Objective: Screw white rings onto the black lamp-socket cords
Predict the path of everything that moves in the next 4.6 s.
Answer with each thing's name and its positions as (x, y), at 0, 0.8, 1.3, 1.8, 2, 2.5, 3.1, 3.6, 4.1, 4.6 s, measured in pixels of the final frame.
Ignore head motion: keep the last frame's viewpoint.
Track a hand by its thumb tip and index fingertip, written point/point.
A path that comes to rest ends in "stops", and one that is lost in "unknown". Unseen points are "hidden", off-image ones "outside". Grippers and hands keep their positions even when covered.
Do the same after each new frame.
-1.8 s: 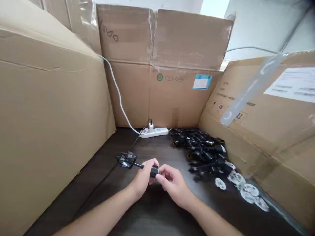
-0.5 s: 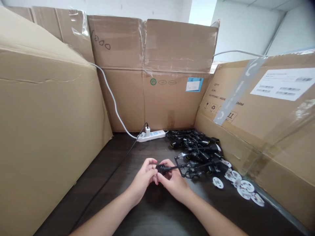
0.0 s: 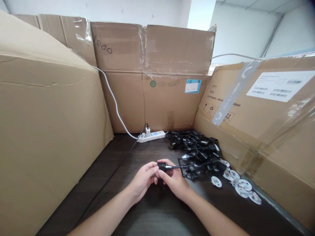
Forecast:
left hand: (161, 166)/(160, 170) (161, 166)/(164, 167) (160, 165)/(162, 167) (160, 166)/(159, 170) (160, 167)/(159, 169) (157, 164)/(157, 170) (161, 168)/(165, 165) stops
right hand: (158, 171)/(157, 163) (160, 164)/(159, 164) (158, 168)/(157, 163) (158, 171)/(157, 163) (158, 171)/(157, 163) (158, 173)/(156, 164) (159, 167)/(159, 162) stops

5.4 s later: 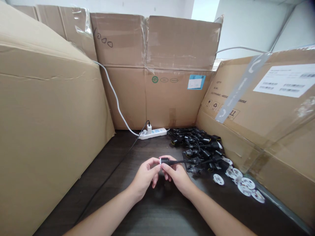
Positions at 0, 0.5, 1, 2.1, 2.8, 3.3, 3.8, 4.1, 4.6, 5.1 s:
black lamp socket with cord: (169, 162) (168, 164) (171, 170) (172, 171) (171, 172) (172, 173) (171, 174) (172, 173) stops
white ring disc: (160, 162) hidden hidden (163, 169) (164, 170) (163, 171) (163, 173) (164, 171) stops
left hand: (164, 164)/(164, 165) (161, 161)/(161, 167) (164, 166)/(165, 172) (166, 168)/(163, 172) (168, 169)/(164, 176) (166, 170)/(161, 177) (164, 167)/(161, 177) (165, 168)/(166, 178) (167, 170)/(168, 179) (167, 171)/(168, 179)
right hand: (161, 163)/(160, 161) (159, 167)/(160, 164) (163, 165)/(165, 172) (165, 164)/(165, 172) (165, 163)/(166, 172) (167, 162)/(166, 175) (165, 164)/(166, 174) (168, 161)/(167, 174) stops

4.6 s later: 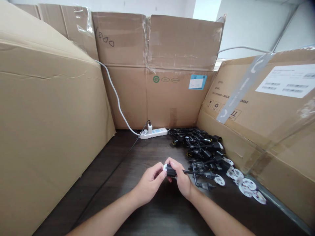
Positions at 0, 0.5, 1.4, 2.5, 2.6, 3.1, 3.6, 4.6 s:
long black charging cable: (116, 169) (116, 169) (116, 169) (116, 169) (116, 169) (116, 169) (116, 169) (99, 89)
left hand: (168, 170)/(168, 179) (168, 171)/(168, 179) (168, 171)/(170, 175) (171, 176)/(169, 180) (171, 176)/(169, 181) (164, 160)/(161, 167) (155, 146)/(154, 153) (120, 100)/(115, 102)

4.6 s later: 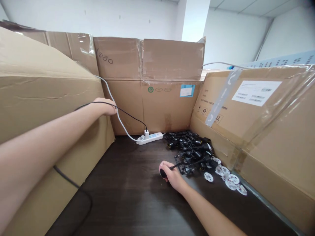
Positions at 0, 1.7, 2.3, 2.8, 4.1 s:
black lamp socket with cord: (167, 171) (158, 163) (155, 162) (154, 161) (150, 166)
white ring disc: (160, 173) hidden hidden (156, 168) (156, 169)
long black charging cable: (101, 102) (100, 157) stops
left hand: (119, 110)/(115, 111) (163, 169)/(158, 165) (160, 166)/(161, 162) (159, 157)/(159, 163) (155, 159)/(157, 166)

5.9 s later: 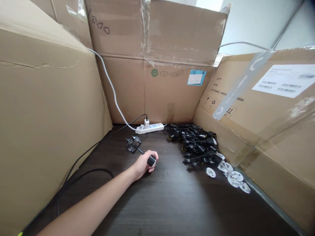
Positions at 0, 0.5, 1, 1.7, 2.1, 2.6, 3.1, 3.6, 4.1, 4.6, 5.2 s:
white ring disc: (155, 163) (154, 164) (154, 164) (155, 163) (155, 161) (156, 162) (157, 160) stops

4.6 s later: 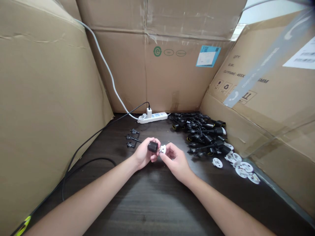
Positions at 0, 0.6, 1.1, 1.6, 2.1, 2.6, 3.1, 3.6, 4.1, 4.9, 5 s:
right hand: (160, 154)/(163, 155) (160, 154)/(162, 155) (159, 155)/(162, 156) (157, 156)/(159, 156) (156, 157)/(158, 158) (157, 155)/(157, 157) (157, 154)/(158, 157) (157, 154)/(157, 157) (157, 153)/(156, 156) stops

